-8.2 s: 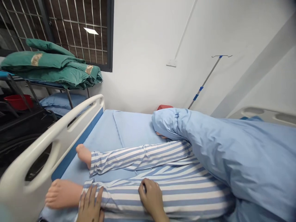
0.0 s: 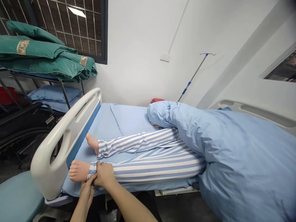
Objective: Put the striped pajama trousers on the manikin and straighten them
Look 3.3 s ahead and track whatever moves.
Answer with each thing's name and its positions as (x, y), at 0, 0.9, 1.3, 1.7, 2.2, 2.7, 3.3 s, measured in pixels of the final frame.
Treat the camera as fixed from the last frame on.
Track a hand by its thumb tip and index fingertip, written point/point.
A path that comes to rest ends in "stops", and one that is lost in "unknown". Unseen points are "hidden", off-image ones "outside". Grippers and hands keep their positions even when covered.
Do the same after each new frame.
manikin leg in striped pajamas: (141, 171) (224, 143) (207, 156) (150, 162) (141, 168) (145, 167) (205, 138)
right hand: (95, 181)/(98, 166) (197, 100)/(180, 91) (137, 128)/(133, 115) (94, 166)/(96, 151) (96, 174)/(97, 163) (93, 180)/(95, 164) (175, 103)/(160, 90)

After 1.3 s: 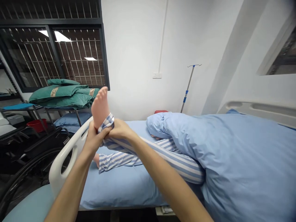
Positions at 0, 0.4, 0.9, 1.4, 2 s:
manikin leg in striped pajamas: (155, 153) (139, 170) (135, 179) (136, 176) (140, 138)
left hand: (110, 128)/(103, 122) (95, 165)/(93, 161) (97, 181)/(95, 177) unknown
right hand: (105, 136)/(107, 129) (91, 173)/(95, 162) (95, 184)/(97, 175) (91, 186)/(94, 174) (116, 121)/(114, 114)

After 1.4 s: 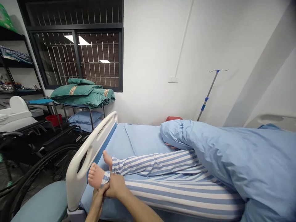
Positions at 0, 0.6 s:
manikin leg in striped pajamas: (157, 193) (185, 155)
right hand: (107, 196)/(109, 181) (155, 128)/(149, 119)

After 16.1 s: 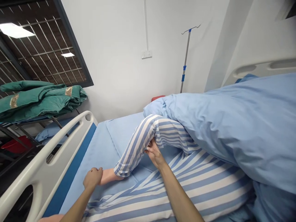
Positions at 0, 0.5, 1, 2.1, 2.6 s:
manikin leg in striped pajamas: (152, 128) (142, 149) (149, 133) (141, 149) (140, 145)
right hand: (148, 148)/(148, 135) (135, 158)/(135, 156) (146, 149)/(144, 140) (135, 159)/(133, 156) (137, 156)/(136, 153)

